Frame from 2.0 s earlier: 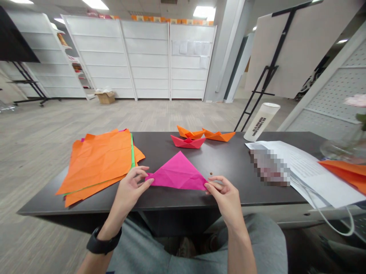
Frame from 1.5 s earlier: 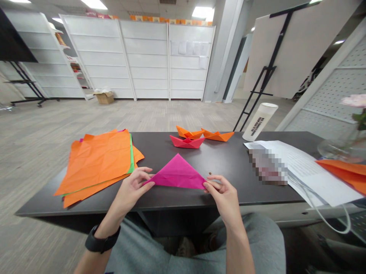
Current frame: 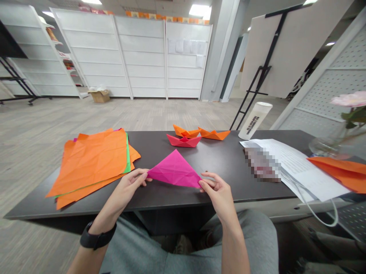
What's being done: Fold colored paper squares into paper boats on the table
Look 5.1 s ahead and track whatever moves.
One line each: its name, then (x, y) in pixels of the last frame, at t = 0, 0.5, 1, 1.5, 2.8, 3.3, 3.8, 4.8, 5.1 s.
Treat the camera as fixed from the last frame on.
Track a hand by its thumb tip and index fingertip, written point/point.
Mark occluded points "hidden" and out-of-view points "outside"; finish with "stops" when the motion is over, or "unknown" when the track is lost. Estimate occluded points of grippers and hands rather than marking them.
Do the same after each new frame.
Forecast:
magenta folded paper: (175, 170) (175, 171) (175, 170) (175, 170) (174, 171) (175, 171) (178, 172) (176, 173) (174, 186)
left hand: (149, 174)/(151, 175) (149, 175)/(148, 174) (150, 176)/(144, 175) (151, 175)/(148, 176) (148, 178)/(139, 169) (148, 173)/(143, 168) (149, 179)/(143, 179) (150, 176)/(146, 167) (144, 182)/(151, 177)
right hand: (199, 179)/(200, 175) (199, 179)/(200, 174) (199, 179)/(201, 174) (199, 178)/(201, 174) (199, 179)/(201, 173) (198, 178)/(201, 173) (200, 179)/(203, 173) (198, 179)/(198, 175) (199, 180)/(194, 179)

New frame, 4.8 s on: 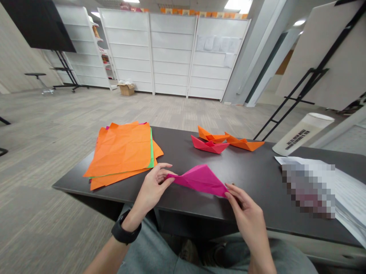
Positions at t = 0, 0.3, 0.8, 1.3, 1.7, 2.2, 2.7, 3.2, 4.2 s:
magenta folded paper: (201, 180) (199, 194) (197, 199) (198, 198) (196, 175) (195, 172) (196, 172) stops
left hand: (175, 178)/(171, 168) (168, 183)/(176, 180) (172, 192)/(187, 197) (173, 189)/(184, 191) (178, 176)/(173, 169) (174, 173)/(165, 168) (174, 172)/(166, 169) (174, 170)/(174, 169) (177, 176)/(173, 172)
right hand: (227, 193)/(225, 188) (227, 194)/(220, 192) (229, 201)/(211, 192) (225, 202)/(209, 200) (216, 185)/(214, 173) (217, 181)/(217, 182) (219, 183)/(218, 183) (220, 182)/(219, 182) (221, 186)/(219, 185)

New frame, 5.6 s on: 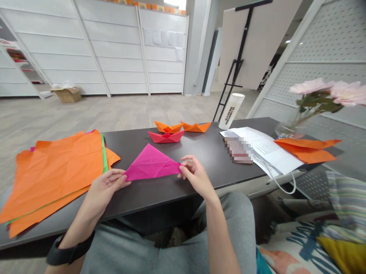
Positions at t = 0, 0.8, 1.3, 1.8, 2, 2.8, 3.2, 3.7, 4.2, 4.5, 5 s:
magenta folded paper: (151, 164) (150, 170) (149, 173) (148, 170) (148, 170) (147, 172) (149, 169) (149, 167) (149, 168) (150, 165) (153, 163)
right hand: (179, 167)/(181, 162) (177, 181)/(179, 179) (182, 183)/(180, 184) (177, 178)/(175, 170) (177, 178)/(179, 171) (177, 181)/(173, 176) (178, 176)/(174, 178) (177, 173)/(180, 170) (181, 169)/(181, 164) (178, 169)/(179, 168) (180, 162)/(176, 168)

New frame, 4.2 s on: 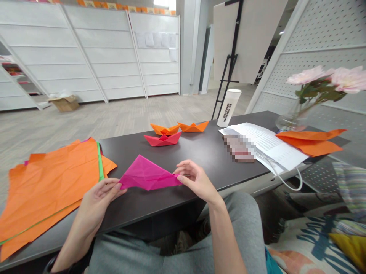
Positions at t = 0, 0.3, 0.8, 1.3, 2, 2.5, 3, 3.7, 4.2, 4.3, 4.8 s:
magenta folded paper: (145, 175) (146, 171) (150, 169) (150, 168) (150, 168) (153, 163) (137, 168) (139, 183) (144, 192) (147, 188) (157, 187)
left hand: (124, 184)/(119, 183) (123, 184)/(119, 183) (124, 184)/(122, 182) (122, 184)/(118, 178) (123, 182)/(123, 180) (118, 185)/(120, 174) (138, 181)/(140, 185) (144, 185)/(142, 191) (141, 186)/(143, 194) (140, 187)/(141, 195) (142, 189)/(139, 192)
right hand: (178, 173)/(178, 167) (176, 173)/(177, 173) (178, 166)/(175, 172) (175, 167)/(173, 169) (173, 169)/(173, 170) (179, 166)/(177, 169) (165, 178)/(166, 169) (145, 196)/(131, 187) (150, 193)/(137, 184) (157, 187)/(150, 173) (170, 188)/(158, 181)

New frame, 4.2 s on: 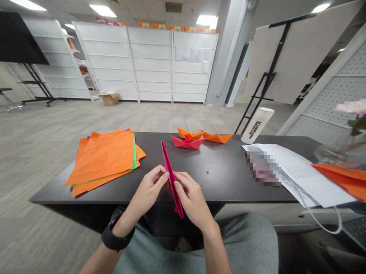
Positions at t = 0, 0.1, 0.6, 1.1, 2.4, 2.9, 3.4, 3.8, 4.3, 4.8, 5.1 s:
magenta folded paper: (172, 179) (173, 177) (180, 180) (179, 182) (176, 185) (177, 187) (179, 186) (181, 184) (179, 181) stops
left hand: (171, 173)/(170, 180) (169, 174)/(168, 181) (168, 177)/(165, 179) (163, 176)/(171, 172) (166, 192)/(174, 190) (169, 175)/(169, 171) (171, 175)/(172, 175) (179, 198)/(182, 181) (178, 197)/(180, 178) (160, 195)/(162, 177) (161, 193)/(161, 177)
right hand: (176, 181)/(168, 171) (181, 179)/(177, 166) (190, 184)/(181, 175) (193, 179)/(186, 177) (189, 192)/(177, 186) (188, 178)/(184, 174) (191, 176)/(189, 177) (192, 175)/(190, 175) (185, 189)/(182, 175) (191, 188)/(188, 175) (191, 188)/(188, 175)

